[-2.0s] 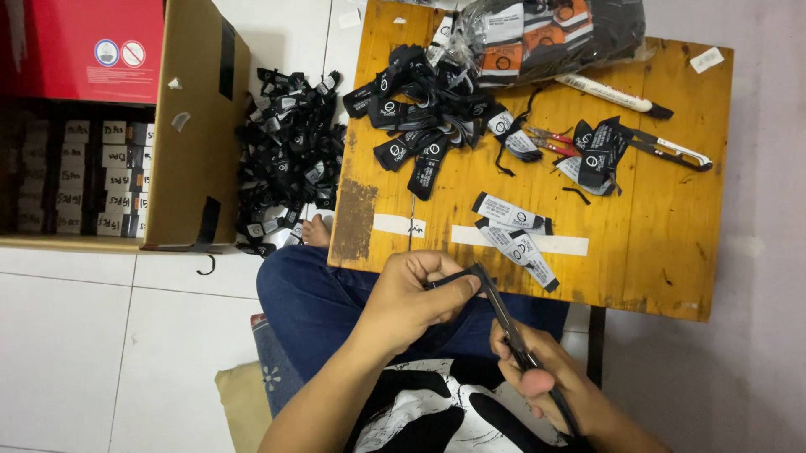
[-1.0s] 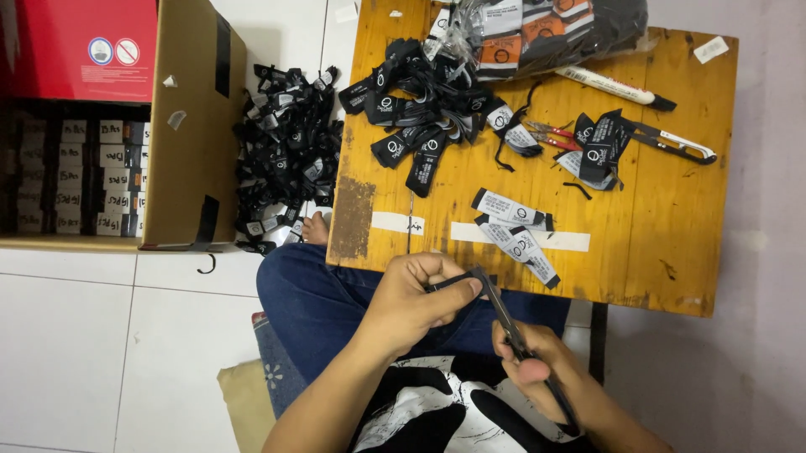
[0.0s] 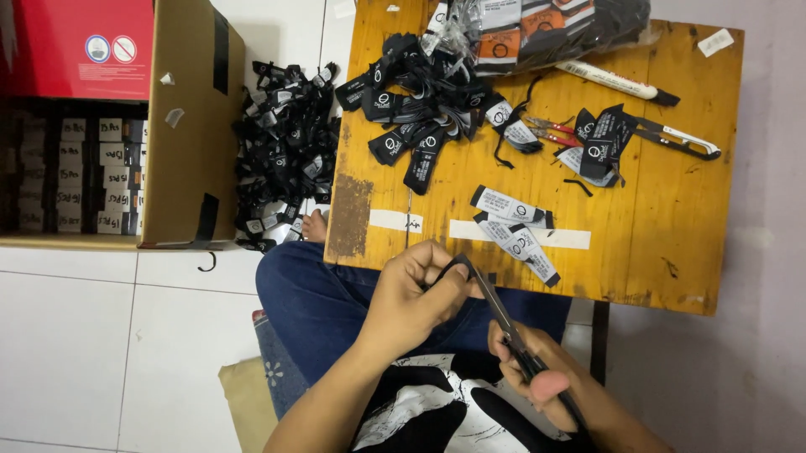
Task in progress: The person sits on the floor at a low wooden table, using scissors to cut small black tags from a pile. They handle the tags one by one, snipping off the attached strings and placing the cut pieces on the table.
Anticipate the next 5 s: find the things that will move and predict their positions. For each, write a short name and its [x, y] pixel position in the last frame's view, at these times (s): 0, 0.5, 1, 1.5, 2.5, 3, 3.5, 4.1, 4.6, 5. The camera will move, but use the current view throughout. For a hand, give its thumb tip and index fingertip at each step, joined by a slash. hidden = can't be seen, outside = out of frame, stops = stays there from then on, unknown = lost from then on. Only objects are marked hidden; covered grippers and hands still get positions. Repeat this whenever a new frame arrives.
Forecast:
black fabric tag: [451, 268] [451, 270] [452, 270] [453, 272] [458, 275] [459, 279] stops
left hand: [465, 267]/[452, 287] [468, 272]/[452, 288] [468, 271]/[453, 289] [472, 273]/[451, 294] [476, 278]/[458, 297] [478, 283]/[452, 301] [478, 284]/[464, 299] [482, 285]/[468, 300] stops
right hand: [544, 371]/[506, 358] [560, 374]/[510, 363] [552, 368]/[509, 362] [563, 379]/[511, 362] [567, 377]/[508, 363] [566, 381]/[511, 364] [558, 379]/[510, 364] [551, 372]/[513, 362] [562, 382]/[513, 360] [556, 373]/[513, 362]

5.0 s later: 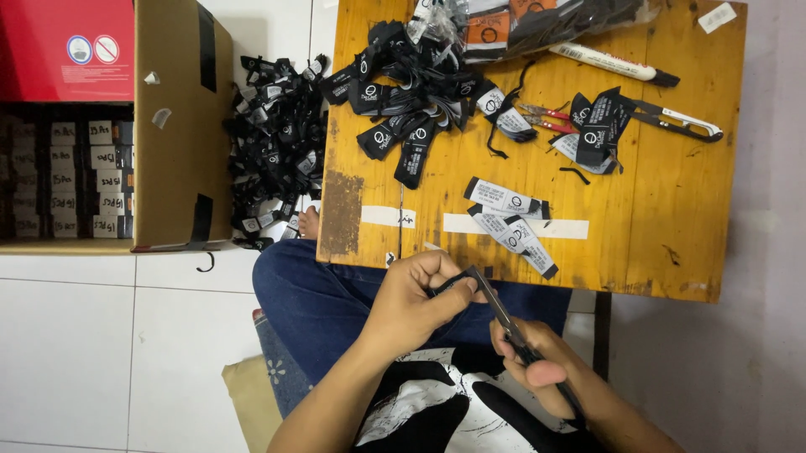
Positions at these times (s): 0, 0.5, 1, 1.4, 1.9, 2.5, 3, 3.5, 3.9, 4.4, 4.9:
black scissors: [515, 337] [516, 338] [517, 338] [530, 335] [564, 336] [579, 280] [601, 266] [598, 265] [594, 265] stops
black fabric tag: [455, 278] [455, 279] [458, 280] [461, 276] [458, 269] [491, 304] [491, 300] [497, 303] [499, 305] stops
left hand: [477, 283]/[458, 300] [477, 283]/[463, 299] [479, 285]/[462, 300] [475, 277]/[462, 294] [458, 262]/[483, 274] [512, 312]/[501, 254] [509, 306]/[498, 254] [515, 314]/[505, 260] [519, 318]/[510, 263] stops
right hand: [553, 368]/[511, 356] [557, 381]/[514, 356] [562, 371]/[512, 357] [577, 372]/[519, 349] [516, 349]/[528, 304] [528, 329]/[547, 286] [546, 283]/[558, 272] [536, 286]/[559, 271] [531, 290]/[554, 271] [531, 286]/[553, 267] [529, 286]/[550, 265]

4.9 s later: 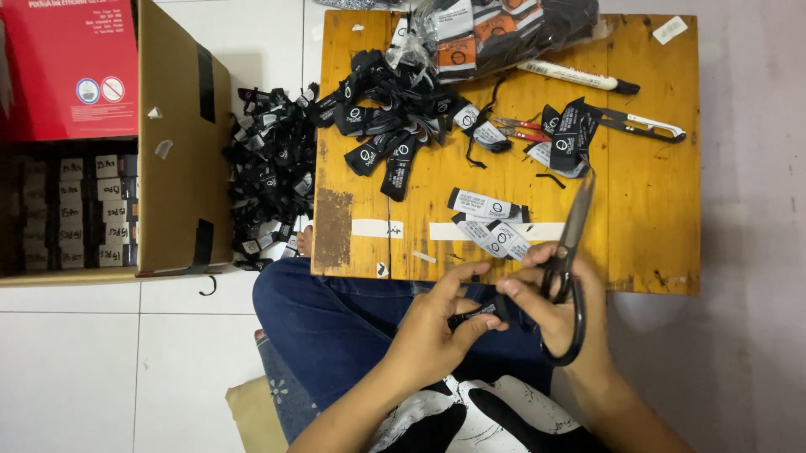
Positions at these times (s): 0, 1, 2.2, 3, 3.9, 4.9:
black scissors: [562, 259] [519, 336] [552, 287] [531, 332] [520, 337] [521, 337]
black fabric tag: [481, 310] [435, 288] [472, 318] [464, 301] [445, 300] [448, 303]
left hand: [500, 319]/[491, 268] [458, 280]/[457, 295] [501, 322]/[490, 324] [470, 292]/[480, 306] [466, 288]/[469, 305] [471, 291]/[475, 309]
right hand: [508, 286]/[526, 265] [528, 393]/[498, 349] [505, 304]/[519, 300] [540, 395]/[495, 340] [552, 393]/[472, 317] [530, 383]/[508, 353]

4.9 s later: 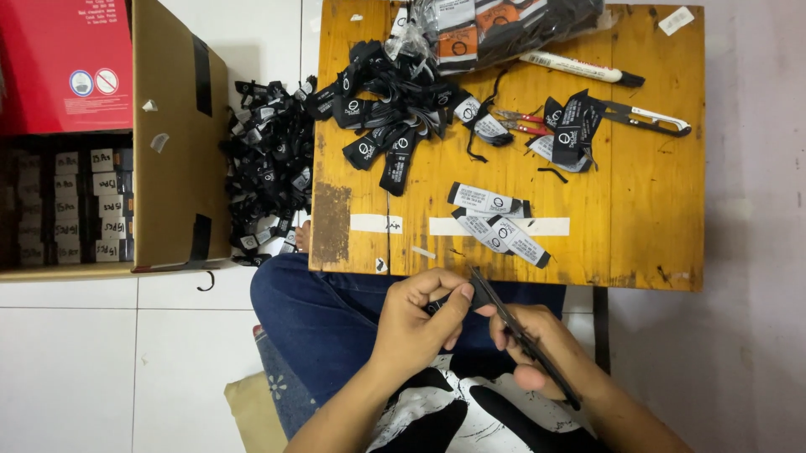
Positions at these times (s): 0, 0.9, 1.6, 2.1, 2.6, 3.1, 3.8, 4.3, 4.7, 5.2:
black scissors: [521, 335] [518, 332] [562, 289] [647, 119] [704, 219] [662, 311] [630, 250] [511, 107] [506, 118] [494, 141]
black fabric tag: [447, 299] [447, 300] [485, 300] [585, 118] [578, 119] stops
grey tag with black ends: [484, 200] [484, 200] [484, 200] [484, 200] [484, 200] [494, 200] [454, 196] [436, 187] [435, 193] [421, 191]
left hand: [471, 289]/[475, 307] [471, 288]/[471, 308] [497, 310]/[499, 306] [447, 290]/[451, 303] [437, 263]/[448, 251] [487, 202]/[490, 184] [457, 207]/[456, 202] [436, 190]/[435, 186] [465, 199]/[450, 168] [433, 183]/[440, 177]
right hand: [531, 382]/[508, 351] [505, 388]/[499, 349] [514, 304]/[522, 301] [596, 133]/[615, 135] [653, 216]/[660, 224] [623, 313]/[624, 309] [555, 254]/[590, 239] [460, 156]/[478, 105] [457, 173]/[474, 132] [446, 181]/[462, 144]

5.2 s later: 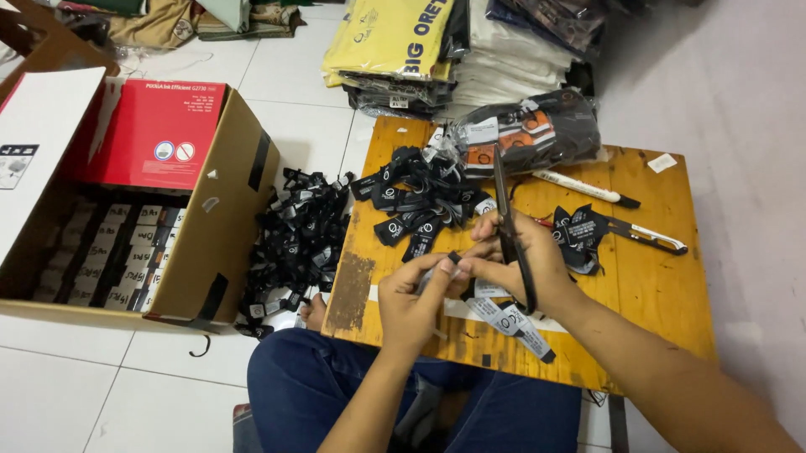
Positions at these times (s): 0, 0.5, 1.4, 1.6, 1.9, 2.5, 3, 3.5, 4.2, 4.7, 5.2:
black scissors: [510, 234] [501, 249] [547, 201] [560, 199] [533, 206] [518, 210] [521, 210] stops
grey tag with black ends: [441, 271] [419, 260] [446, 157] [482, 132] [467, 148] [448, 142] [459, 148] [459, 148] [460, 149] stops
left hand: [454, 261]/[462, 256] [425, 257]/[424, 242] [468, 153]/[462, 145] [518, 138]/[504, 118] [489, 152]/[480, 130] [470, 138]/[461, 127] [483, 145]/[474, 137] [484, 146]/[475, 137] [485, 149]/[475, 139] [491, 154]/[480, 141] [492, 155]/[483, 141]
right hand: [465, 264]/[482, 234] [482, 300]/[480, 264] [512, 212]/[522, 183] [525, 212]/[533, 185] [498, 242]/[509, 210] [490, 227]/[501, 221] [494, 221]/[504, 223] [496, 219]/[504, 228] [492, 241]/[502, 231] [495, 232]/[508, 229] [494, 225]/[510, 231]

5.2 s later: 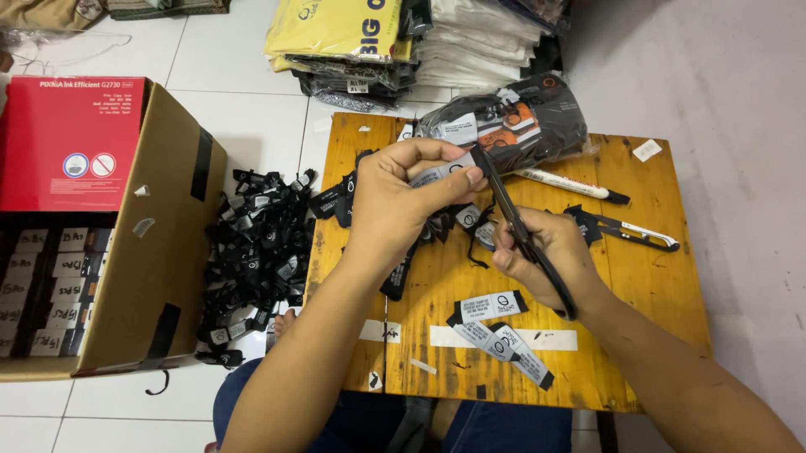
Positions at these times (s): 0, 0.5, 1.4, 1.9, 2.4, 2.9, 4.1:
left hand: [480, 174]/[467, 154] [481, 177]/[468, 157] [486, 181]/[472, 161] [490, 186]/[478, 165] [491, 188]/[479, 167] [486, 176]/[483, 164] [487, 176]/[485, 167]
right hand: [485, 249]/[502, 252] [488, 268]/[500, 248] [501, 294]/[497, 253] [498, 264]/[502, 250] [490, 262]/[504, 258] [505, 285]/[497, 246] [493, 259]/[507, 249]

